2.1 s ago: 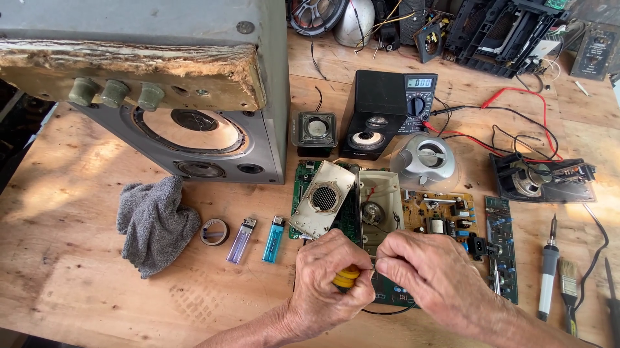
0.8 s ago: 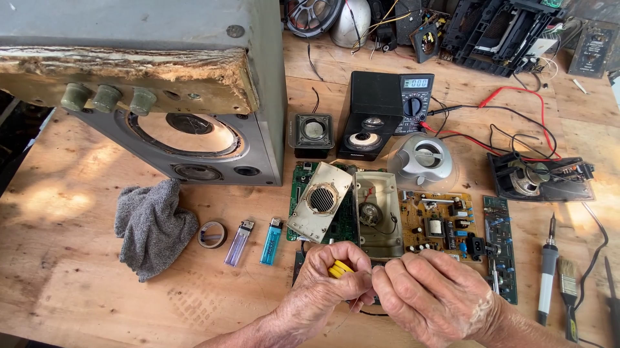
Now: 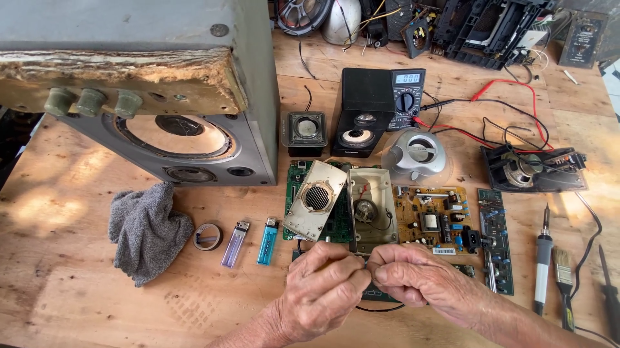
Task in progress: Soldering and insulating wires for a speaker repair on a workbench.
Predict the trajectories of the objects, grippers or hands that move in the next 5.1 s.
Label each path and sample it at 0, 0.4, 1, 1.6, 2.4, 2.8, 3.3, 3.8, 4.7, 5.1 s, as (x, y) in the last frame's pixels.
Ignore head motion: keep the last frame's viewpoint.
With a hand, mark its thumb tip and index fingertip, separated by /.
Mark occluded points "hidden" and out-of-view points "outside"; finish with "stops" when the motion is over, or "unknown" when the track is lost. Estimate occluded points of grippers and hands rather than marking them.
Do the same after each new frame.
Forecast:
left hand: (359, 273)/(364, 271) (370, 271)/(361, 268) (370, 270)/(366, 266) (360, 257)/(361, 260) (355, 260)/(353, 268) (351, 268)/(349, 273) (350, 266)/(351, 269) (350, 265)/(351, 271) (366, 261)/(356, 262) (371, 266)/(362, 266)
right hand: (376, 272)/(391, 284) (380, 277)/(381, 267) (383, 258)/(382, 260) (374, 256)/(379, 267) (372, 268)/(378, 279) (366, 276)/(371, 289) (377, 255)/(353, 256) (372, 262)/(358, 259) (363, 277)/(363, 255) (380, 274)/(384, 258)

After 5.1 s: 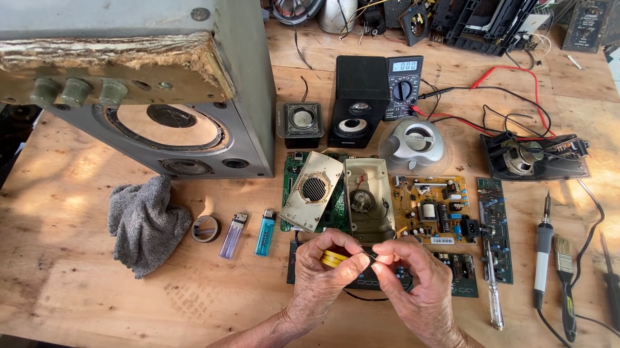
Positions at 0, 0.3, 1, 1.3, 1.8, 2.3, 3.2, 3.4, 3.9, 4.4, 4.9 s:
yellow solder wire spool: (334, 259) (335, 261) (334, 267) (334, 267) (336, 268) (334, 275) (336, 276) (337, 274) (337, 266) (337, 258) (334, 279)
left hand: (365, 256)/(356, 257) (368, 259)/(363, 258) (368, 266)/(368, 261) (367, 269)/(367, 261) (367, 273)/(366, 268) (369, 284)/(369, 280) (376, 292)/(374, 281) (377, 278)/(368, 277) (366, 247)/(362, 239) (358, 253)/(359, 246) (355, 251)/(355, 279)
right hand: (375, 265)/(378, 249) (376, 270)/(379, 254) (386, 263)/(380, 252) (381, 266)/(367, 256) (375, 269)/(370, 263) (375, 284)/(376, 275) (379, 280)/(381, 278) (383, 268)/(382, 271) (377, 246)/(377, 249) (383, 239)/(373, 252) (373, 252)/(364, 259)

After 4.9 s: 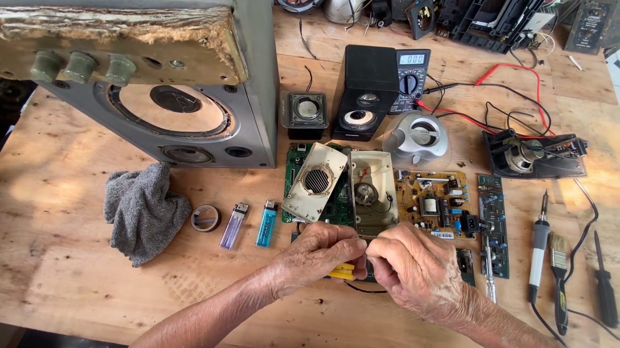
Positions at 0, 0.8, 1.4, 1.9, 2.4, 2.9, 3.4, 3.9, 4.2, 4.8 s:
yellow solder wire spool: (342, 272) (334, 270) (332, 273) (339, 283) (343, 283) (344, 275) (350, 286) (349, 271) (337, 265) (349, 281)
thin black speaker cable: (367, 291) (363, 292) (370, 294) (364, 294) (367, 294) (368, 294) (369, 294) (371, 292) (372, 293) (381, 293)
left hand: (364, 245)/(362, 272) (355, 251)/(355, 249) (352, 247)/(352, 250) (357, 256)/(359, 257) (360, 257)/(360, 257) (361, 256)/(360, 254) (362, 258)/(363, 257) (371, 258)/(368, 256) (368, 255)/(367, 254) (367, 254)/(365, 255)
right hand: (382, 246)/(372, 252) (371, 246)/(368, 252) (374, 249)/(368, 241) (373, 261)/(375, 253) (375, 253)/(377, 254) (371, 255)/(373, 259) (374, 264)/(377, 249) (380, 252)/(379, 251) (375, 255)/(377, 257) (387, 250)/(378, 238)

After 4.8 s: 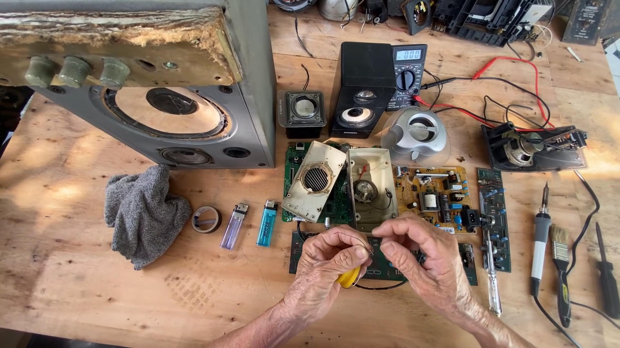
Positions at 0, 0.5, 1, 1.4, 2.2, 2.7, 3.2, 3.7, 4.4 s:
yellow solder wire spool: (348, 276) (350, 284) (353, 285) (349, 277) (355, 285) (355, 288) (351, 276) (349, 281) (350, 299)
thin black speaker cable: (380, 288) (388, 287) (390, 286) (388, 286) (391, 287) (391, 286) (306, 242) (306, 242) (392, 286)
left hand: (365, 250)/(364, 250) (372, 263)/(371, 259) (373, 263)/(372, 261) (362, 250)/(365, 254) (371, 261)/(370, 261) (372, 264)/(370, 263) (364, 249)/(363, 252) (365, 253)/(364, 257) (379, 275)/(374, 278)
right hand: (385, 245)/(376, 233) (377, 263)/(376, 260) (381, 258)/(375, 258) (390, 265)/(375, 237) (377, 254)/(373, 255) (379, 256)/(375, 259) (370, 282)/(378, 277) (378, 276)/(372, 266) (378, 255)/(365, 256)

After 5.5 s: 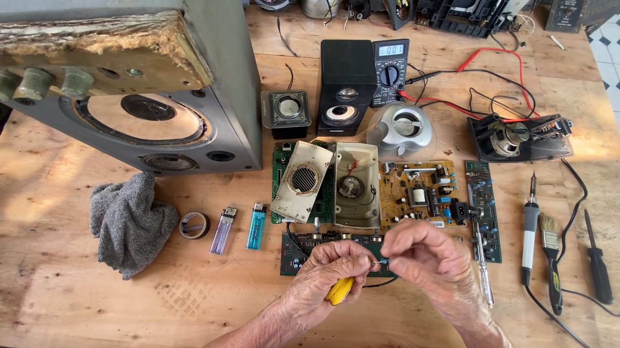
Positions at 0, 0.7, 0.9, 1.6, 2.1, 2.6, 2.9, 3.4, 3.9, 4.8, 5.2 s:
yellow solder wire spool: (339, 290) (341, 290) (343, 292) (343, 294) (346, 296) (348, 291) (349, 288) (351, 271) (352, 270) (363, 292) (359, 308)
thin black speaker cable: (380, 284) (382, 282) (382, 282) (386, 279) (382, 281) (302, 249) (299, 246) (384, 281) (380, 281) (303, 248) (301, 251)
left hand: (369, 257)/(371, 269) (371, 259)/(372, 267) (373, 260)/(375, 267) (371, 260)/(370, 268) (375, 263)/(371, 268) (372, 254)/(370, 263) (364, 244)/(368, 254) (356, 283)/(363, 255) (353, 274)/(370, 258) (361, 286)/(374, 283) (358, 304)/(376, 273)
right hand: (391, 264)/(397, 252) (385, 262)/(388, 255) (381, 265)/(385, 258) (399, 252)/(399, 230) (395, 275)/(377, 253) (375, 268)/(376, 257) (376, 268)/(374, 259) (392, 256)/(394, 264) (384, 260)/(388, 262) (366, 281)/(361, 279) (358, 281)/(354, 289)

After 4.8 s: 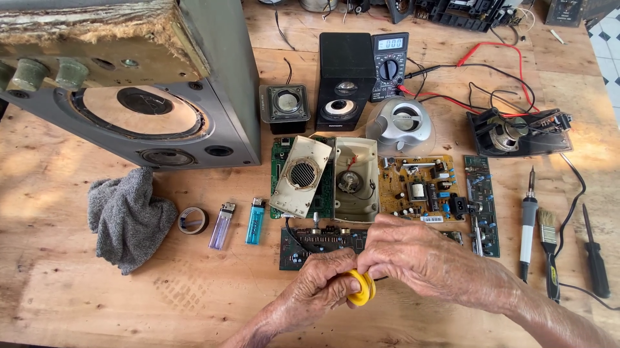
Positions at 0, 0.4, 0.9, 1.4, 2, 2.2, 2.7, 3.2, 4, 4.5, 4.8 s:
yellow solder wire spool: (360, 287) (357, 303) (352, 303) (355, 297) (374, 220) (381, 212) (390, 169) (382, 152) (394, 149) (376, 138) (371, 138)
thin black speaker cable: (300, 244) (299, 246) (299, 243) (291, 234) (372, 277) (374, 275) stops
left hand: (359, 282)/(372, 279) (355, 299)/(373, 269) (356, 296)/(357, 257) (339, 256)/(351, 257) (370, 215)/(368, 208) (377, 206)/(378, 201) (386, 168)/(384, 163) (381, 147)/(385, 130) (382, 145)/(393, 131) (361, 139)/(370, 121) (354, 140)/(359, 121)
right hand: (364, 276)/(359, 275) (356, 276)/(352, 284) (354, 278)/(352, 284) (361, 273)/(361, 275) (393, 206)/(381, 199) (402, 201)/(386, 190) (402, 170)/(397, 156) (395, 140)/(397, 133) (421, 145)/(418, 139) (420, 155)/(410, 156) (415, 162)/(410, 162)

